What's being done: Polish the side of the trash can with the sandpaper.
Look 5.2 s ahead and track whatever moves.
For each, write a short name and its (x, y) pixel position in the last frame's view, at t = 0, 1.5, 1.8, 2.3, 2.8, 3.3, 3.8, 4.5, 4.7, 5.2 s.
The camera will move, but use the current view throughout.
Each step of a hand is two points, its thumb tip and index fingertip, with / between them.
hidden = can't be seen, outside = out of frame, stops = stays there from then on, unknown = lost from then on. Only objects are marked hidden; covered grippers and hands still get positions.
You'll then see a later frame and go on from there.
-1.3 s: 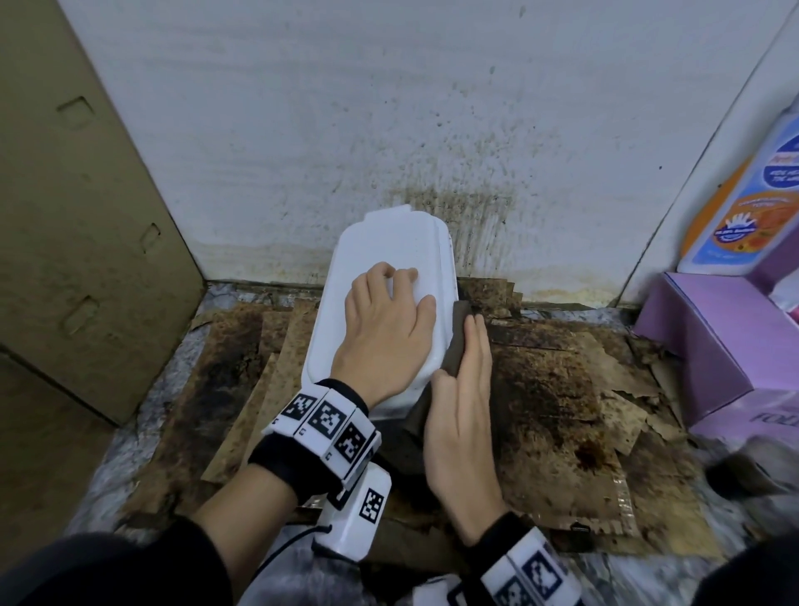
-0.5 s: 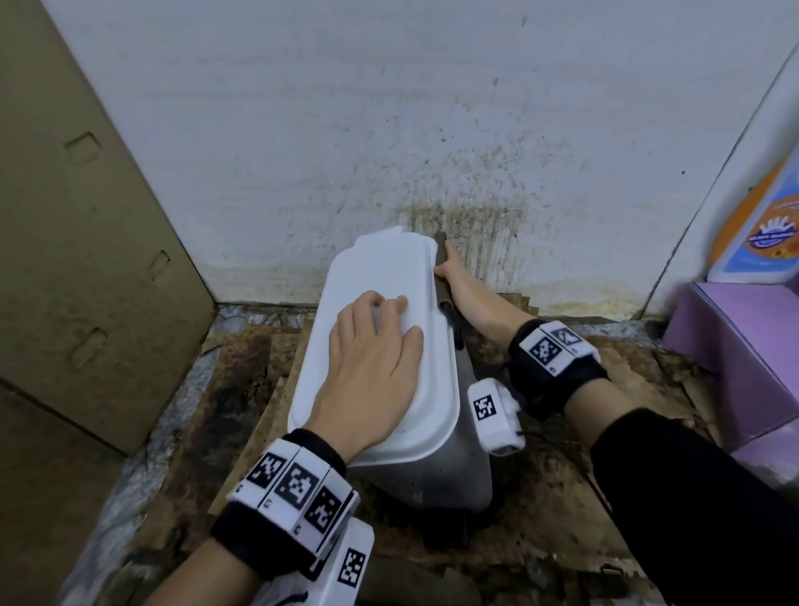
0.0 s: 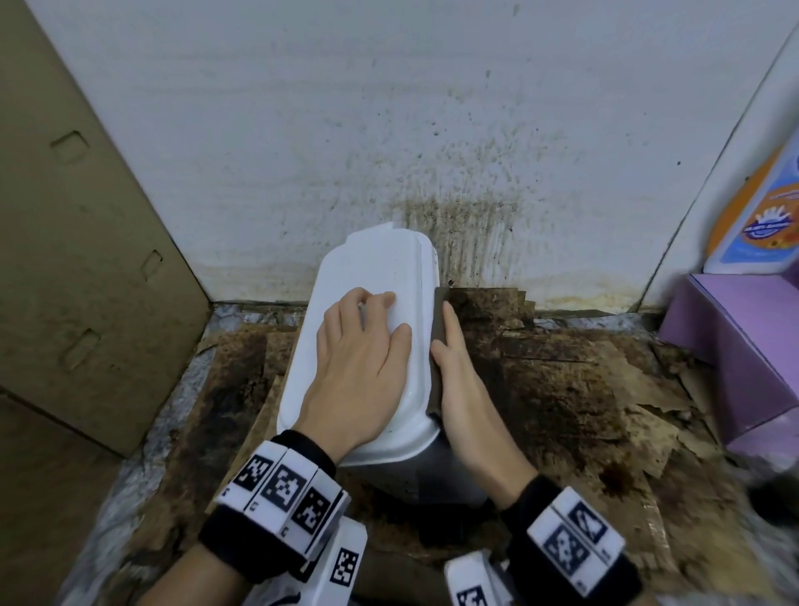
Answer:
grey trash can with white lid: (381, 360) (384, 375) (378, 376) (378, 369) (367, 373) (370, 374) (372, 374) (361, 375) stops
dark folded sandpaper: (438, 335) (410, 385) (456, 422) (405, 389) (446, 421) (463, 437) (429, 405) (384, 366) (386, 331) (447, 383)
left hand: (397, 322)/(394, 295) (380, 339)/(349, 286) (373, 340)/(345, 288) (360, 342)/(333, 291) (361, 339)/(335, 289) (358, 341)/(335, 289) (360, 341)/(336, 290) (357, 341)/(333, 287) stops
right hand: (437, 332)/(449, 291) (416, 408)/(416, 363) (459, 438)/(463, 403) (406, 412)/(411, 364) (452, 433)/(451, 397) (468, 441)/(474, 413) (432, 420)/(440, 381) (386, 363)/(389, 328) (383, 330)/(389, 293) (444, 378)/(450, 356)

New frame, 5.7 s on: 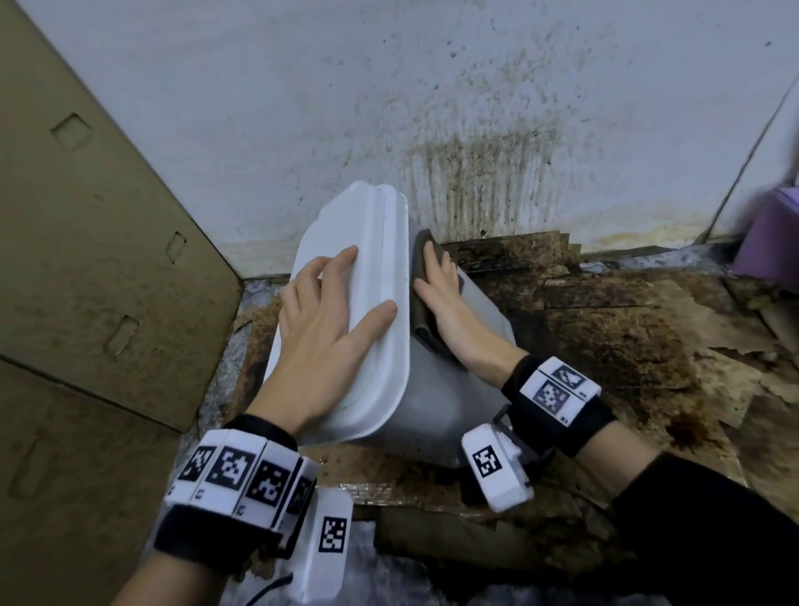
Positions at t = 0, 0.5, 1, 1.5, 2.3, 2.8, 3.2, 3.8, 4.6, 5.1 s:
grey trash can with white lid: (397, 331) (393, 333) (395, 333) (397, 336) (397, 341) (394, 342) (390, 342) stops
dark folded sandpaper: (422, 287) (483, 321) (492, 336) (428, 316) (475, 364) (478, 369) (484, 364) (401, 301) (402, 266) (426, 342)
right hand: (417, 285)/(427, 252) (476, 306)/(481, 280) (490, 311)/(499, 295) (433, 313)/(435, 270) (481, 376)/(478, 337) (481, 387)/(485, 347) (491, 386)/(488, 351) (405, 318)/(409, 264) (399, 270)/(405, 228) (437, 363)/(434, 318)

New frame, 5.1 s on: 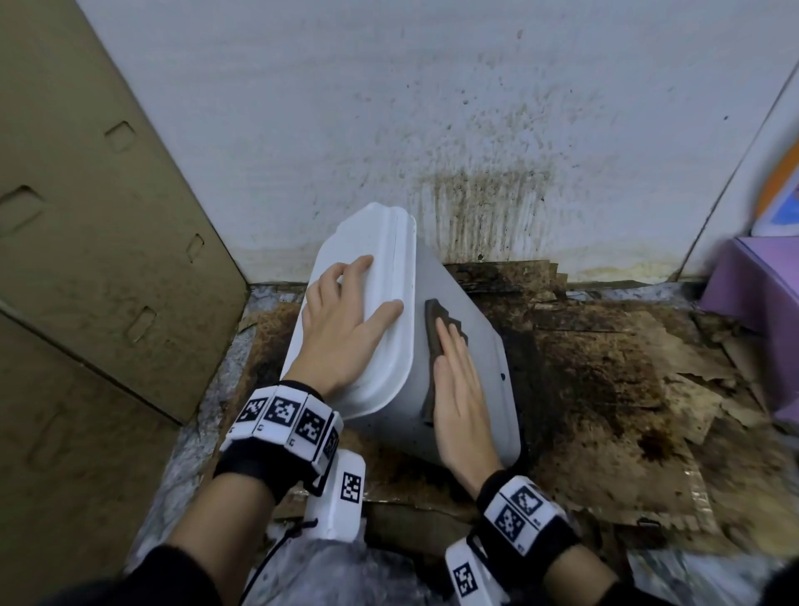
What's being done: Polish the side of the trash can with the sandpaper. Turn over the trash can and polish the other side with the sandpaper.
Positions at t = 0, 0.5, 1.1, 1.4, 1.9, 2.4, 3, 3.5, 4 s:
grey trash can with white lid: (399, 340) (399, 341) (400, 341) (404, 340) (409, 342) (445, 336) (498, 346) stops
dark folded sandpaper: (433, 340) (492, 385) (471, 368) (490, 381) (464, 319) (502, 288) (589, 301) (592, 303) (572, 331)
left hand: (395, 297)/(370, 254) (394, 299)/(368, 255) (393, 297)/(367, 256) (402, 297)/(375, 255) (416, 293)/(385, 249) (456, 271)/(428, 227) (478, 316)/(405, 287) (480, 321)/(430, 305) (466, 309)/(439, 288)
right hand: (443, 358)/(441, 320) (492, 397)/(500, 373) (477, 392)/(477, 358) (493, 400)/(496, 373) (481, 330)/(467, 300) (499, 289)/(503, 252) (536, 309)/(592, 265) (536, 320)/(573, 286) (510, 331)/(594, 298)

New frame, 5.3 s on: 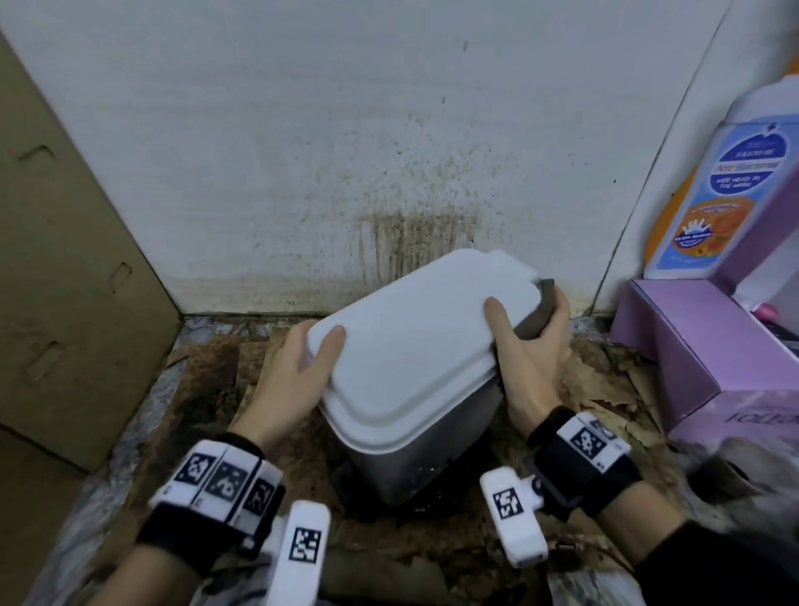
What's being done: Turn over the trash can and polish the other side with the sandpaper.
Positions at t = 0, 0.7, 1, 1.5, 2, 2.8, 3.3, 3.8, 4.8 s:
grey trash can with white lid: (424, 372) (418, 375) (420, 375) (419, 383) (414, 382) (412, 380) (415, 378) (343, 367) (319, 363)
dark folded sandpaper: (538, 312) (547, 300) (550, 311) (566, 320) (479, 327) (527, 313) (534, 325) (414, 315) (341, 356)
left hand: (343, 323)/(333, 320) (355, 347)/(306, 322) (336, 332)/(300, 309) (323, 316)/(309, 291) (318, 313)/(311, 288) (311, 314)/(302, 291) (325, 317)/(320, 289) (386, 268)/(386, 240) (352, 266)/(343, 231)
right hand: (493, 301)/(554, 285) (531, 279)/(549, 273) (535, 293)/(546, 280) (572, 324)/(575, 298) (423, 327)/(427, 296) (531, 315)/(533, 288) (547, 309)/(540, 290) (428, 275)/(413, 246) (359, 328)/(377, 292)

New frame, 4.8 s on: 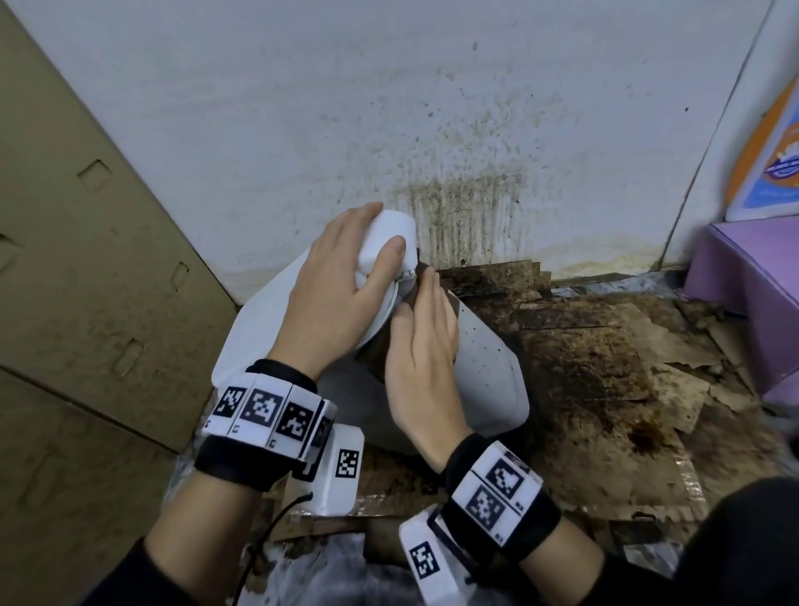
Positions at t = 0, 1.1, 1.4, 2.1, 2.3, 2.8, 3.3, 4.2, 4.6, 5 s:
dark folded sandpaper: (390, 335) (427, 330) (392, 335) (496, 374) (473, 359) (463, 351) (487, 364) (480, 363) (399, 332) (478, 363)
left hand: (393, 240)/(380, 205) (392, 238)/(382, 205) (394, 242)/(384, 206) (392, 241)/(383, 205) (381, 240)/(373, 205) (377, 244)/(367, 208) (383, 245)/(374, 209) (373, 245)/(366, 207) stops
right hand: (406, 305)/(421, 266) (454, 311)/(450, 274) (421, 294)/(421, 256) (513, 359)/(504, 334) (487, 341)/(484, 316) (476, 344)/(471, 310) (500, 342)/(494, 321) (493, 354)/(486, 324) (414, 314)/(409, 270) (492, 355)/(487, 325)

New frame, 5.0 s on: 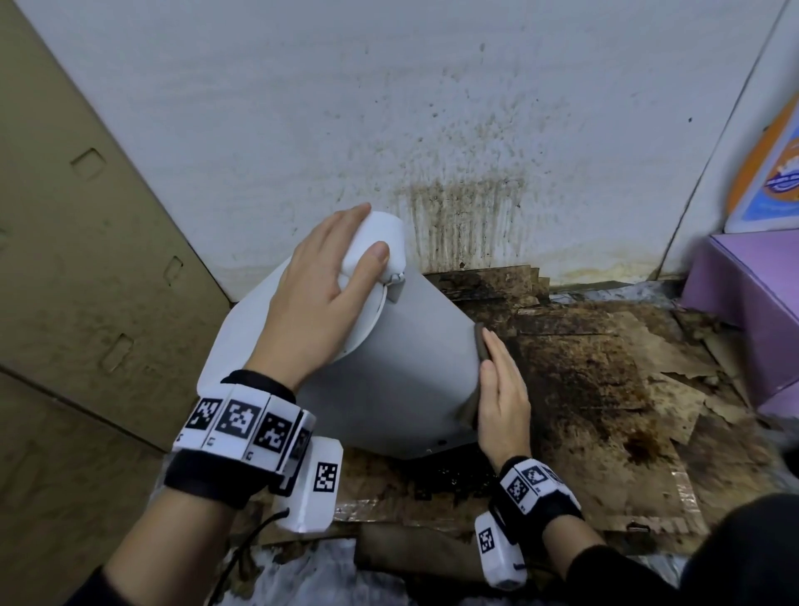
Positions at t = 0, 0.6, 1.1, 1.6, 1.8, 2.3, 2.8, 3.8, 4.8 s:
grey trash can with white lid: (360, 347) (360, 346) (356, 346) (356, 343) (355, 346) (360, 349) (365, 347) (367, 346) (375, 353)
dark folded sandpaper: (477, 369) (410, 323) (487, 358) (443, 336) (400, 322) (496, 376) (425, 327) (501, 374) (452, 290)
left hand: (377, 245)/(368, 206) (386, 246)/(377, 207) (374, 244)/(367, 206) (377, 243)/(370, 205) (375, 246)/(368, 207) (380, 244)/(373, 206) (396, 246)/(387, 206) (392, 245)/(385, 205) (416, 254)/(413, 223)
right hand: (491, 360)/(487, 330) (427, 313)/(425, 275) (500, 363)/(494, 334) (468, 327)/(459, 287) (420, 291)/(414, 256) (502, 350)/(500, 333) (468, 310)/(449, 274) (506, 358)/(506, 341) (480, 225)/(463, 199)

